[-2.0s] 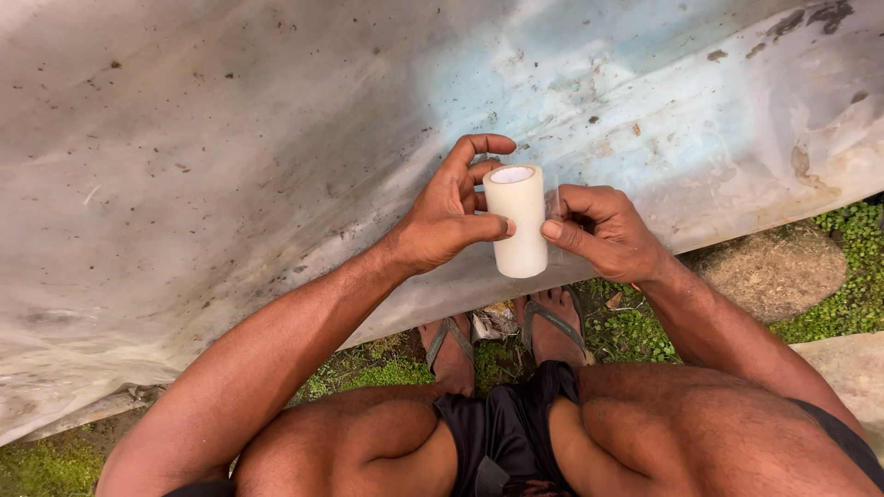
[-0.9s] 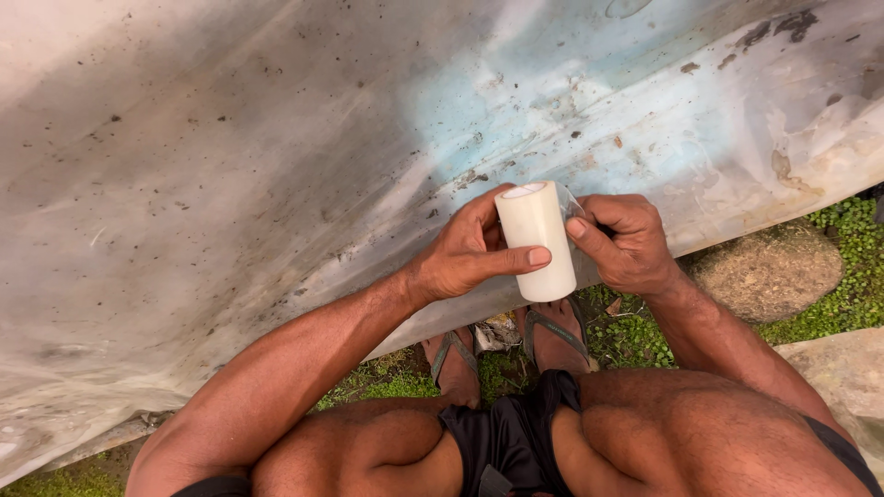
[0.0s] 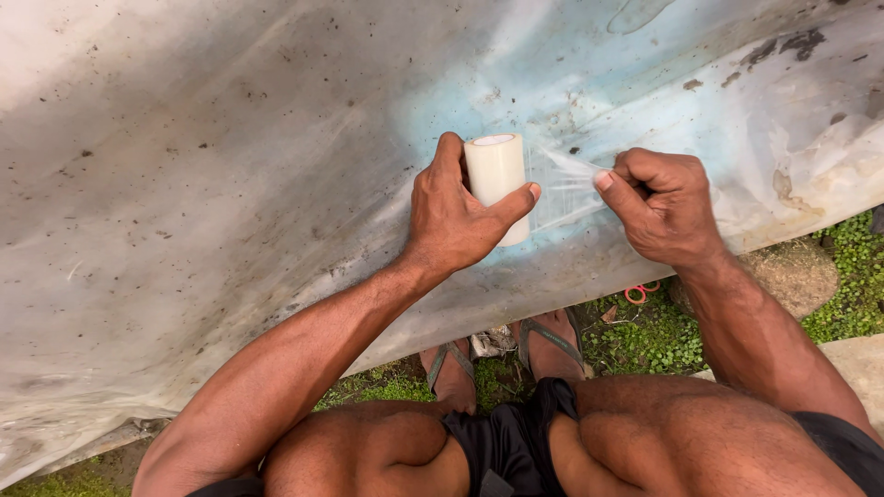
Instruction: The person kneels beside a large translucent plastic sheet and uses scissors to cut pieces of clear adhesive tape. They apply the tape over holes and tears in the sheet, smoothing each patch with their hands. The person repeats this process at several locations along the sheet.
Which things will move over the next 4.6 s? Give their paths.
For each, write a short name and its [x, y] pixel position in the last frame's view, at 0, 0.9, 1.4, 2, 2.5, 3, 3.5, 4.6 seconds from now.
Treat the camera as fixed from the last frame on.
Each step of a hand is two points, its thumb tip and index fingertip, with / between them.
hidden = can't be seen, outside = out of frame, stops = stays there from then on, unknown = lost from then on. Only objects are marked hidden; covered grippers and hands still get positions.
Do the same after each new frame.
roll of clear adhesive tape: [499, 188] [529, 137] [524, 124] [524, 122] [521, 120] [518, 117] stops
left hand: [529, 192]/[479, 168] [552, 140]/[513, 90] [553, 127]/[505, 84] [555, 128]/[504, 87] [552, 127]/[502, 84] [550, 123]/[499, 78] [553, 121]/[497, 81] [542, 122]/[490, 82]
right hand: [597, 177]/[620, 205] [593, 104]/[618, 130] [599, 93]/[627, 121] [589, 90]/[625, 118] [586, 90]/[622, 118] [584, 91]/[620, 114] [579, 80]/[626, 99] [596, 54]/[625, 86]

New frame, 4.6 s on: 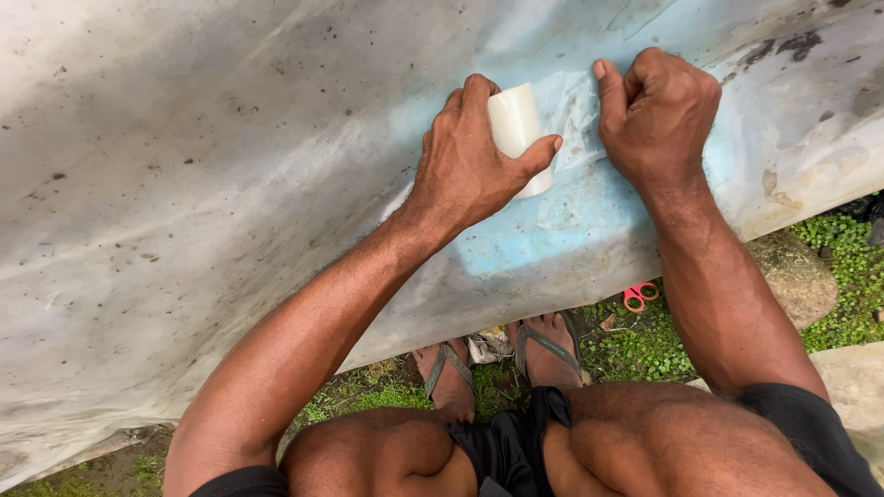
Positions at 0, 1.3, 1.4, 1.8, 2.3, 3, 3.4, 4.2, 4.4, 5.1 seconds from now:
roll of clear adhesive tape: [519, 138] [516, 145] [518, 145] [517, 148] [518, 148] [519, 142] [516, 144] [484, 152] [485, 156] [473, 166]
left hand: [550, 146]/[496, 103] [548, 148]/[492, 106] [552, 149]/[495, 108] [551, 154]/[495, 112] [552, 152]/[494, 114] [543, 163]/[500, 88] [533, 162]/[495, 104] [506, 164]/[457, 110] [497, 160]/[460, 114] [496, 168]/[450, 121]
right hand: [605, 74]/[635, 109] [590, 134]/[628, 126] [579, 146]/[628, 121] [566, 170]/[620, 121] [570, 162]/[562, 124] [551, 170]/[556, 111] [550, 175]/[552, 112] [536, 186]/[551, 113] [520, 199]/[548, 116] [519, 209]/[553, 122]

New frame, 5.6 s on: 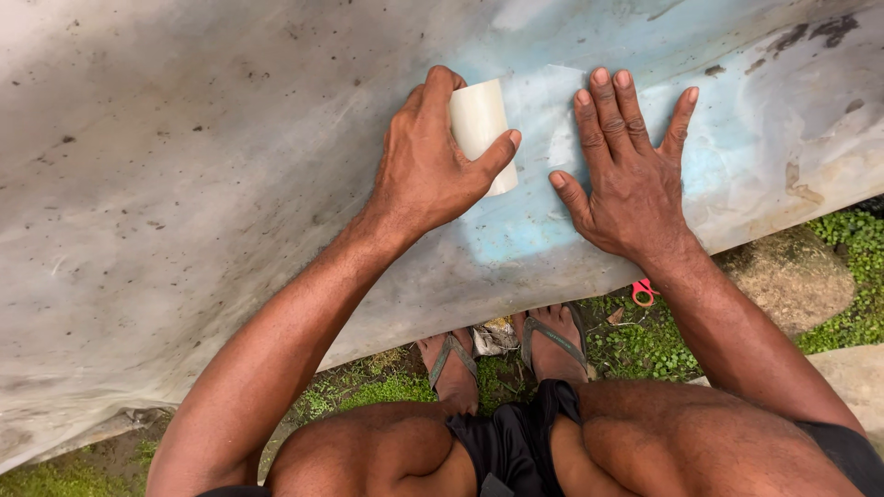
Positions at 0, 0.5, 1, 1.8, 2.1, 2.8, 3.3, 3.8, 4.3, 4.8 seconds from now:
roll of clear adhesive tape: [483, 135] [483, 146] [479, 151] [477, 161] [479, 161] [481, 163] [486, 166] [489, 164] stops
pink-handled scissors: [642, 289] [642, 289] [614, 308] [578, 334] [580, 332] [601, 376] [605, 326] [550, 242] [550, 232] [548, 233]
left hand: [509, 139]/[465, 95] [507, 154]/[460, 109] [506, 158]/[458, 118] [505, 164]/[459, 124] [507, 167]/[461, 126] [506, 167]/[462, 123] [511, 169]/[466, 123] [515, 168]/[471, 130] stops
right hand: [550, 172]/[581, 94] [578, 194]/[608, 123] [637, 317]/[641, 292] [595, 354]/[594, 343] [573, 340]/[586, 334] [615, 388]/[606, 373] [610, 366]/[588, 332] [572, 271]/[546, 267] [570, 262]/[544, 256] [565, 273]/[545, 257]

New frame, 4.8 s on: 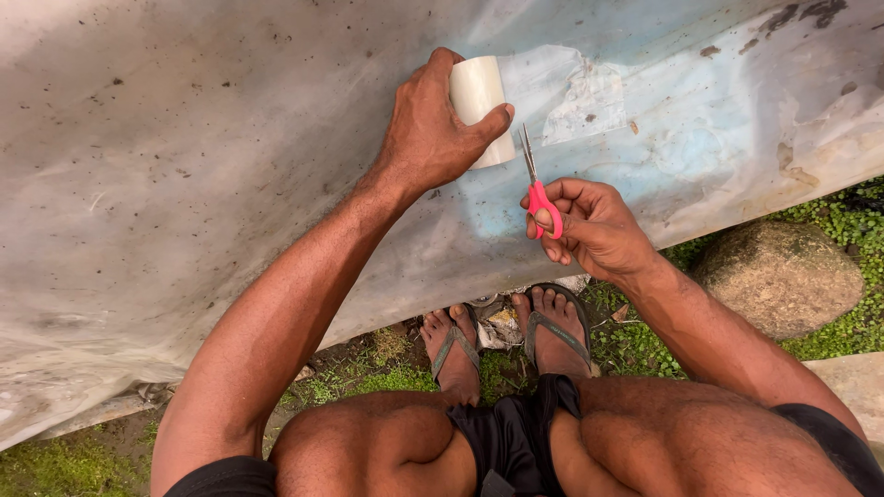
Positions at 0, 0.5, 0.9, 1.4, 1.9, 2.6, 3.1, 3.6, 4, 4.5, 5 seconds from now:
roll of clear adhesive tape: [482, 110] [483, 110] [483, 107] [487, 109] [483, 108] [482, 106] [483, 106] [478, 110] [463, 159] [534, 278] [601, 293]
pink-handled scissors: [536, 186] [537, 195] [535, 181] [532, 170] [532, 160] [531, 130] [529, 102] [530, 85] [617, 21] [637, 329] hidden
left hand: [503, 113]/[467, 78] [501, 109]/[465, 73] [501, 110]/[463, 71] [503, 108]/[464, 68] [501, 105]/[465, 65] [497, 101]/[466, 57] [499, 100]/[467, 54] [498, 110]/[469, 52] [480, 165]/[456, 81] [526, 322]/[540, 245] [601, 349]/[602, 272]
right hand: [548, 215]/[531, 206] [547, 222]/[534, 214] [550, 205]/[530, 203] [542, 194]/[528, 192] [541, 190]/[528, 184] [537, 155]/[531, 159] [533, 125]/[529, 135] [538, 113]/[532, 116] [620, 88]/[604, 62] [634, 357]/[639, 323] [607, 342]/[610, 286]

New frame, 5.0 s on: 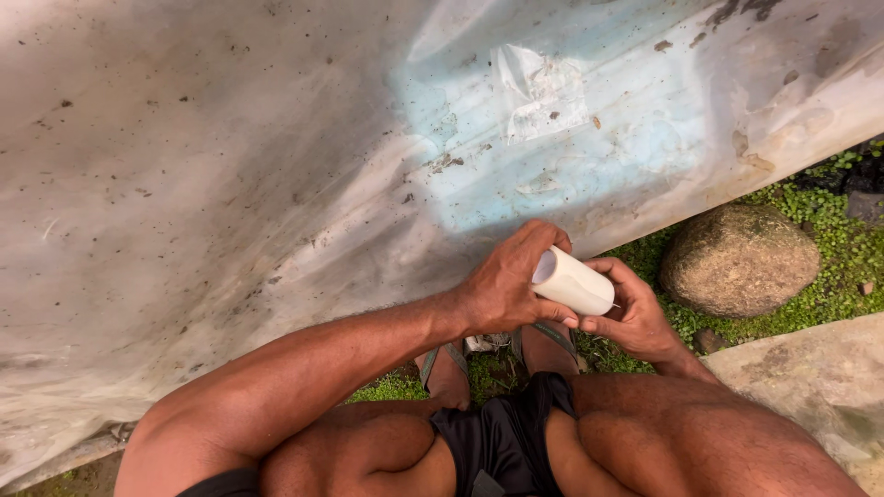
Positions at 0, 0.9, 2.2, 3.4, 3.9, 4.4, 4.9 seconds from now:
roll of clear adhesive tape: [573, 283] [587, 252] stops
left hand: [574, 332]/[569, 259] [504, 280]/[487, 283] [490, 263]/[481, 259] [488, 261]/[481, 257] [483, 261]/[473, 262] [418, 63]/[443, 24] [462, 110]/[447, 35]
right hand: [580, 326]/[579, 273] [595, 309]/[614, 315] [504, 140]/[507, 83] [464, 147]/[475, 66] [486, 105]/[492, 43] [498, 109]/[500, 68] [477, 132]/[482, 83]

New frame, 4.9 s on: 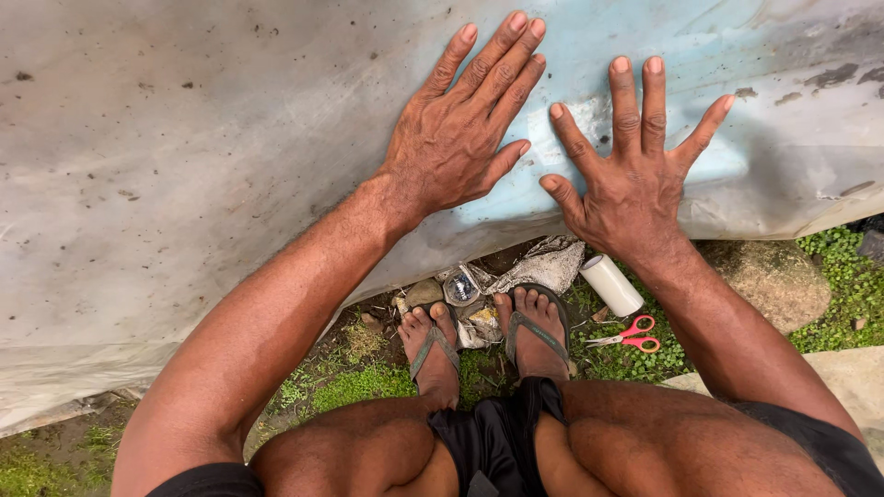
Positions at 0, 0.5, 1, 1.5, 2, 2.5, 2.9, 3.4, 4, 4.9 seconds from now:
left hand: [531, 146]/[534, 61] [532, 172]/[539, 33] [524, 193]/[561, 58] [513, 198]/[554, 77] [514, 181]/[565, 146] [514, 187]/[561, 158] [527, 189]/[567, 152] [532, 190]/[570, 152] [531, 229]/[562, 149] [541, 133]/[543, 77]
right hand: [544, 173]/[556, 115] [530, 140]/[537, 83] [537, 177]/[540, 124] [573, 173]/[569, 143] [596, 171]/[595, 147] [589, 160]/[594, 124] [569, 172]/[563, 134] [553, 151]/[544, 121] [556, 98]/[546, 62] [603, 93]/[606, 49]

